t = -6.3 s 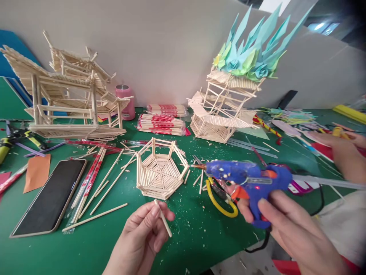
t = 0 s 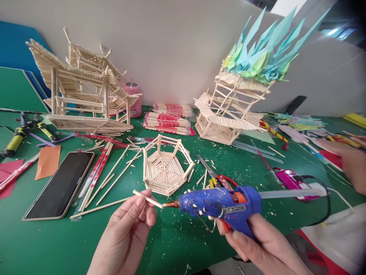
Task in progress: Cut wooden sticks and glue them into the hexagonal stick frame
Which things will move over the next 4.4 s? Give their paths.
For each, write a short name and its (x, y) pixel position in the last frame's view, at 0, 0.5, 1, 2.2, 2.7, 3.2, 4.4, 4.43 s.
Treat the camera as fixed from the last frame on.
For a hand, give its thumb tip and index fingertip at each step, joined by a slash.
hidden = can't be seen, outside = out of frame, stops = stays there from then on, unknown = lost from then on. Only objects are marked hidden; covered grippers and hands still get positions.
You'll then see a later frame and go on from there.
blue hot glue gun: (223, 206) (247, 194) (246, 160) (240, 157) stops
short wooden stick: (148, 199) (149, 201) (163, 210) (155, 192) (156, 187) (154, 185) stops
left hand: (148, 195)/(152, 190) (152, 199)/(153, 195) (166, 208)/(167, 206) (161, 193)/(159, 214) (142, 196)/(139, 185) (144, 183)/(147, 174) (147, 178)/(156, 181) (147, 178)/(156, 181)
right hand: (229, 229)/(218, 224) (251, 210)/(240, 205) (250, 163)/(250, 161) (166, 192)/(162, 197) (168, 182)/(167, 195) (165, 183)/(167, 194) (166, 184)/(163, 173) (168, 185)/(164, 170)

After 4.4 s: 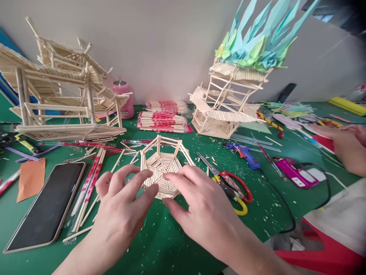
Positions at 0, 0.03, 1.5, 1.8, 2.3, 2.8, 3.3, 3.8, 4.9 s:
short wooden stick: (157, 194) (157, 194) (165, 191) (164, 190) (161, 191) (151, 188) (152, 186) (152, 185) (171, 191)
left hand: (146, 188)/(157, 190) (146, 188)/(157, 190) (145, 188)/(157, 189) (146, 187)/(157, 188) (147, 184)/(156, 183) (142, 187)/(141, 171) (144, 186)/(140, 181) (145, 185)/(142, 181) (155, 200)/(159, 196)
right hand: (168, 193)/(164, 181) (170, 194)/(165, 177) (175, 194)/(172, 191) (174, 194)/(171, 190) (171, 194)/(169, 180) (161, 186)/(159, 189) (163, 185)/(159, 189) (165, 182)/(160, 187) (188, 191)/(180, 186)

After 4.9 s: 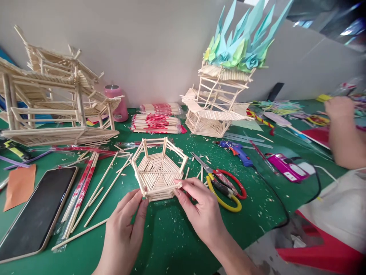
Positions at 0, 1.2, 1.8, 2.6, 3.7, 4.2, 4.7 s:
left hand: (146, 200)/(151, 196) (148, 198)/(152, 187) (150, 196)/(156, 189) (149, 196)/(154, 188) (144, 198)/(148, 177) unknown
right hand: (180, 189)/(172, 185) (181, 187)/(174, 182) (183, 189)/(177, 176) (161, 187)/(154, 189) (167, 189)/(156, 181) (201, 187)/(195, 176) (186, 191)/(181, 183)

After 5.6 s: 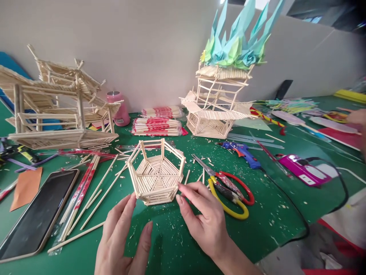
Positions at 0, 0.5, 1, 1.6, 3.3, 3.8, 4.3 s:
long wooden stick: (80, 235) (80, 235) (80, 235) (80, 235) hidden (94, 246) (122, 233)
left hand: (141, 222)/(138, 194) (136, 216)/(128, 190) (204, 252)/(188, 214) (212, 259)/(204, 250) unknown
right hand: (183, 196)/(173, 186) (185, 197)/(181, 182) (185, 223)/(189, 193) (182, 236)/(185, 206) (222, 217)/(226, 247) (213, 169)/(216, 156) (183, 176)/(177, 168)

